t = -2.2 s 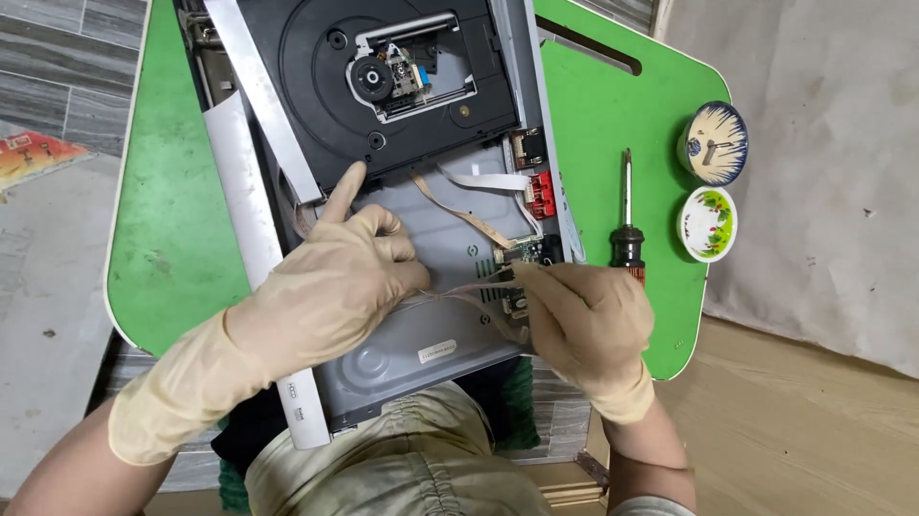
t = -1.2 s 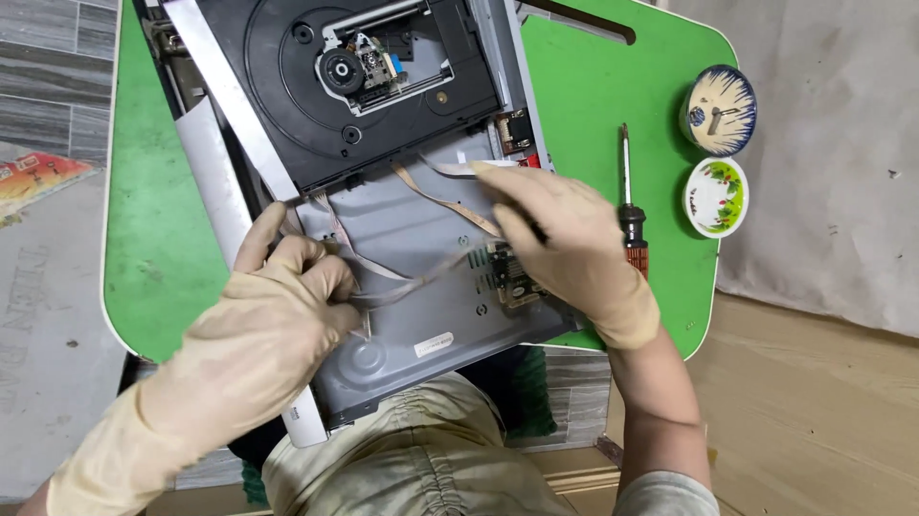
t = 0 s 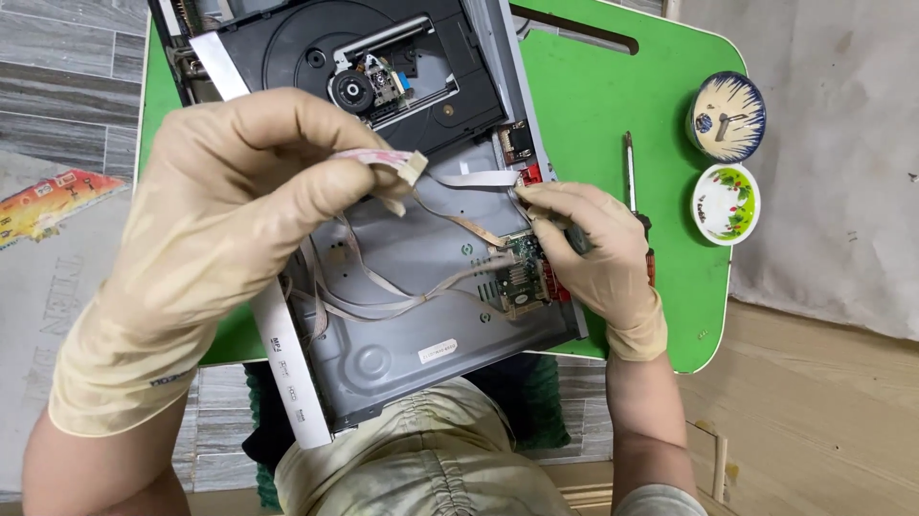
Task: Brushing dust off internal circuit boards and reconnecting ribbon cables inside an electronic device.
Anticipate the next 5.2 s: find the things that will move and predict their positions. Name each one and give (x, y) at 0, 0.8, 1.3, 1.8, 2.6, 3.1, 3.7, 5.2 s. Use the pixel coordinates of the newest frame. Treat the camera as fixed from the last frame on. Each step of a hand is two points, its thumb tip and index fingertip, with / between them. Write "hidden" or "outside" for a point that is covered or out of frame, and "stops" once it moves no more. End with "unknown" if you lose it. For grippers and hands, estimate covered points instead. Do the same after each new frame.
loose ribbon cable with white connectors: (370, 161) (172, 214) (105, 193) (196, 351) (441, 299) (584, 364) (594, 339) (566, 364)
black optical disc drive: (366, 83) (348, 92) (385, 56) (366, 77) stops
left hand: (370, 168)/(383, 156) (55, 215)/(121, 189) outside (185, 242)/(209, 195) (450, 237)/(485, 248) (569, 393)/(601, 364) (482, 420)/(492, 367) (524, 382)/(547, 357)
right hand: (534, 212)/(523, 192) (424, 173)/(403, 86) (429, 156)/(447, 80) (414, 160)/(426, 89) (527, 222)/(516, 181) (690, 347)/(660, 363) (610, 327)/(604, 309) (584, 326)/(580, 321)

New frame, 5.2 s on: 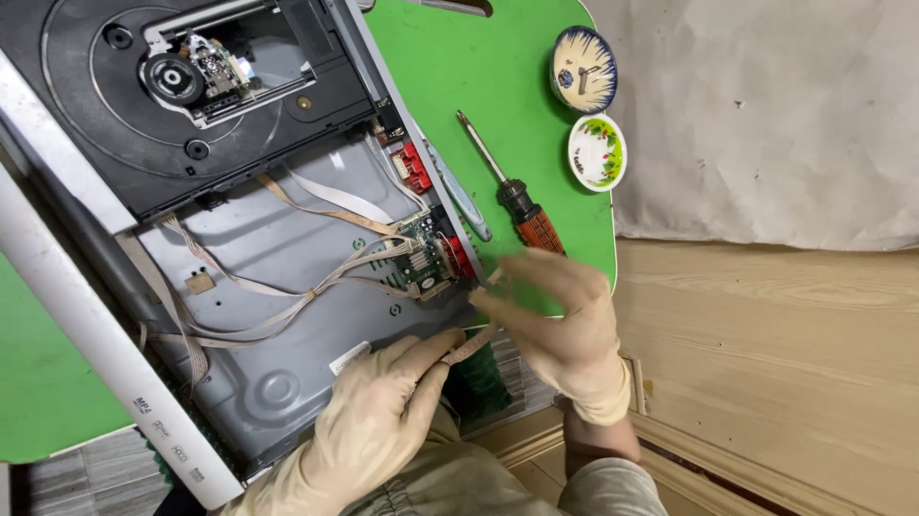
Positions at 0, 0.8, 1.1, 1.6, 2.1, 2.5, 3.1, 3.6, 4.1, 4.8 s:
loose ribbon cable with white connectors: (478, 337) (213, 282) (414, 190) (461, 149) (482, 167) (481, 183) (487, 188) (542, 210) (556, 217) (519, 238)
blue-grey toothbrush: (459, 196) (459, 196) (457, 173) (572, 212) (579, 209) (543, 225) (528, 221) (597, 197) (623, 197) (579, 224)
left hand: (442, 366)/(460, 334) (218, 374)/(230, 301) (395, 247)/(421, 200) (456, 184)/(467, 143) (465, 203)/(478, 168) (456, 230)/(482, 186) (453, 232)/(485, 191) (480, 267)/(522, 229) (558, 213)/(560, 215) (538, 148)/(553, 154)
right hand: (488, 296)/(483, 292) (499, 233)/(498, 210) (456, 198)/(455, 151) (568, 249)/(545, 232) (569, 242)/(574, 206) (547, 253)/(545, 221) (541, 246)/(540, 215) (520, 221)/(561, 168) (561, 220)/(557, 177) (592, 250)/(595, 205)

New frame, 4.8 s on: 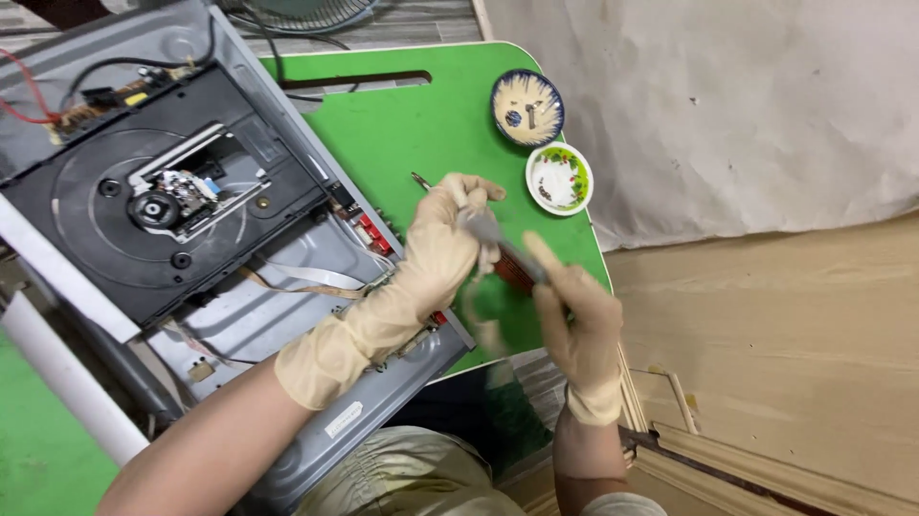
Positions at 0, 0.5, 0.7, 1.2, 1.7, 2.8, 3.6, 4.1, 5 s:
loose ribbon cable with white connectors: (478, 280) (465, 224) (453, 262) (450, 231) (430, 232) (429, 218) (405, 189) (451, 215) (470, 242)
blue-grey toothbrush: (520, 259) (520, 218) (536, 249) (616, 197) (536, 173) (511, 218) (503, 204) (471, 209) (471, 209)
left hand: (477, 195)/(495, 197) (465, 185)/(488, 196) (427, 136)/(458, 139) (431, 189)/(471, 172) (465, 222)/(472, 207) (451, 201)/(459, 198) (420, 169)/(432, 171) (447, 183)/(474, 198) (413, 370)/(414, 314)
right hand: (543, 281)/(537, 238) (534, 257)/(526, 216) (509, 290)/(491, 241) (532, 236)/(525, 212) (531, 217)/(552, 153) (523, 252)/(517, 209) (514, 220)/(514, 206) (460, 252)/(459, 232) (471, 254)/(473, 272)

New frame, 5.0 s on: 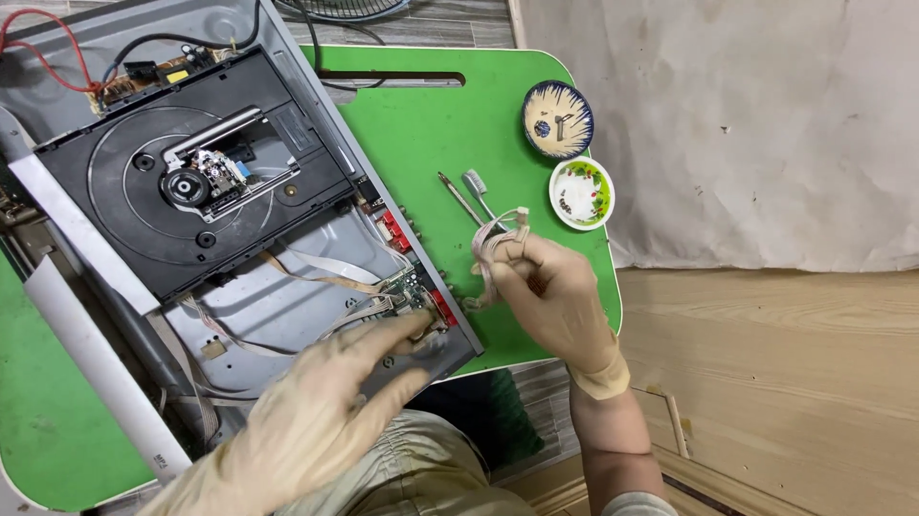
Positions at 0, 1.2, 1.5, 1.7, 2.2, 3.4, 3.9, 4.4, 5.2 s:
loose ribbon cable with white connectors: (492, 251) (433, 453) (466, 431) (471, 353) (460, 353) (451, 356) (442, 356) (441, 356) (428, 360)
left hand: (425, 373)/(429, 316) (436, 445)/(447, 438) (445, 426)/(443, 368) (428, 423)/(420, 385) (401, 411)/(408, 379) (387, 412)/(398, 390) (395, 415)/(407, 384) (391, 409)/(397, 398) (394, 405)/(394, 383)
right hand: (492, 263)/(492, 281) (437, 438)/(428, 421) (453, 406)/(444, 394) (464, 328)/(451, 314) (438, 331)/(423, 313) (426, 324)/(425, 318) stops

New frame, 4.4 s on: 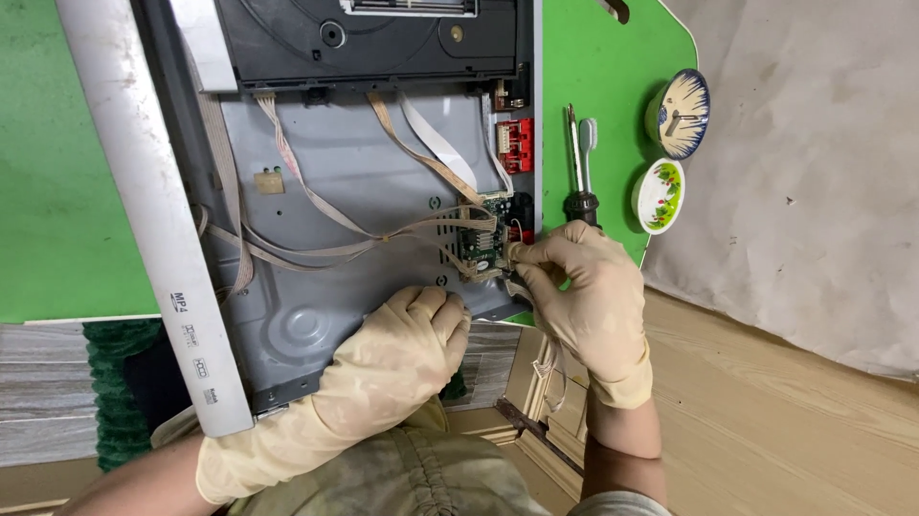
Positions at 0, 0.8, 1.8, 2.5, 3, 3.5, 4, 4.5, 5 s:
loose ribbon cable with white connectors: (527, 301) (523, 303) (520, 299) (547, 227) (513, 229) (495, 224) (498, 225) (479, 223) (492, 223)
left hand: (445, 332)/(447, 322) (452, 330)/(456, 308) (513, 371)/(491, 370) (549, 222)/(543, 228) (495, 227)/(498, 243) (476, 234)/(481, 245) (478, 239)/(487, 250) (476, 240)/(487, 236) (485, 248)/(484, 243)
right hand: (517, 262)/(523, 261) (528, 268)/(530, 255) (546, 322)/(531, 311) (547, 281)/(547, 271) (527, 279)/(532, 271) (514, 268)/(516, 255) (516, 264)/(529, 263) (513, 261)/(513, 270) (525, 264)/(504, 266)

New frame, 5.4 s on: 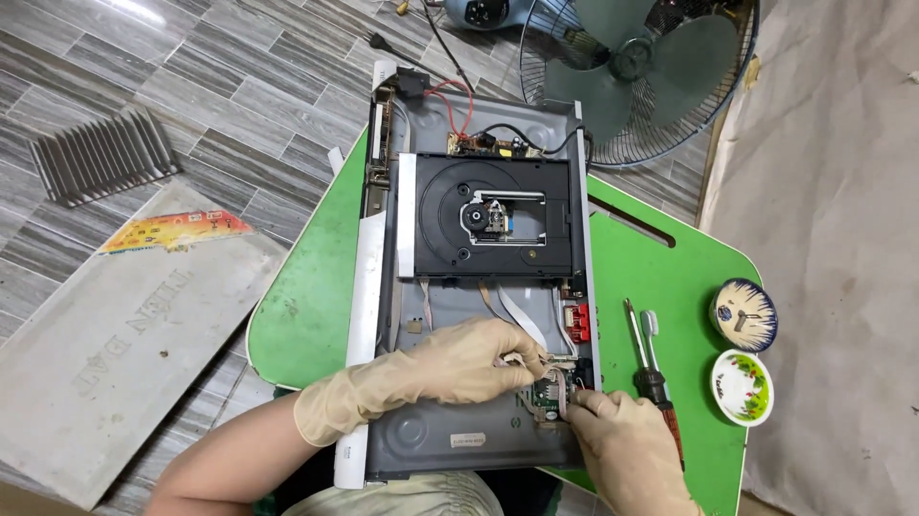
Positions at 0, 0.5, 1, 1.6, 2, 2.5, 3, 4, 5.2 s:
left hand: (535, 380)/(539, 382) (528, 381)/(536, 380) (535, 379)/(546, 373) (508, 371)/(524, 345) (511, 361)/(521, 356) (509, 379)/(510, 372) (501, 379)/(507, 373) (503, 378)/(501, 373) (483, 371)/(508, 368)
right hand: (579, 426)/(564, 410) (587, 429)/(563, 407) (581, 425)/(572, 411) (602, 413)/(594, 397) (598, 404)/(595, 391) (584, 429)/(585, 420) (570, 424)/(577, 419) (569, 416)/(570, 394) (570, 418)/(577, 413)

